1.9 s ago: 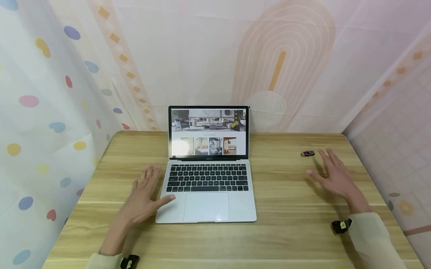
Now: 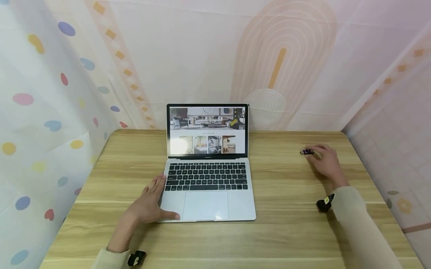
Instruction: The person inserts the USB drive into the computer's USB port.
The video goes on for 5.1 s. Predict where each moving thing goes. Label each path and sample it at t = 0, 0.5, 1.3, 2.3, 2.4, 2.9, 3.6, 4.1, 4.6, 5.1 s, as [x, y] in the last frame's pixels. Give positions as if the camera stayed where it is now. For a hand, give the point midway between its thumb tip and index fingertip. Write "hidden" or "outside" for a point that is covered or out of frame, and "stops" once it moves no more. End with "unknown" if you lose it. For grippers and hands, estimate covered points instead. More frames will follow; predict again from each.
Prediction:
small black USB drive: [307, 152] [305, 154] [301, 154] [294, 157] [293, 157] [289, 160] [282, 162] [278, 162] [274, 163] [271, 163]
right hand: [296, 150] [294, 152] [289, 154] [282, 157] [281, 157] [277, 159] [270, 162] [266, 163] [262, 164] [258, 164]

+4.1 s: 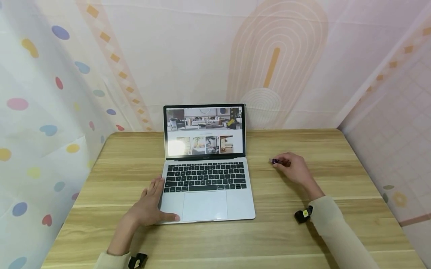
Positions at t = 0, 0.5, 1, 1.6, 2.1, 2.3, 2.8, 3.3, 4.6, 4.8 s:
small black USB drive: [275, 161] [271, 162] [269, 162] [265, 162] [261, 164] [261, 164] [258, 165] [256, 167] stops
right hand: [264, 162] [260, 162] [256, 163] [253, 163] [249, 164] [249, 165] [246, 166] [244, 168] stops

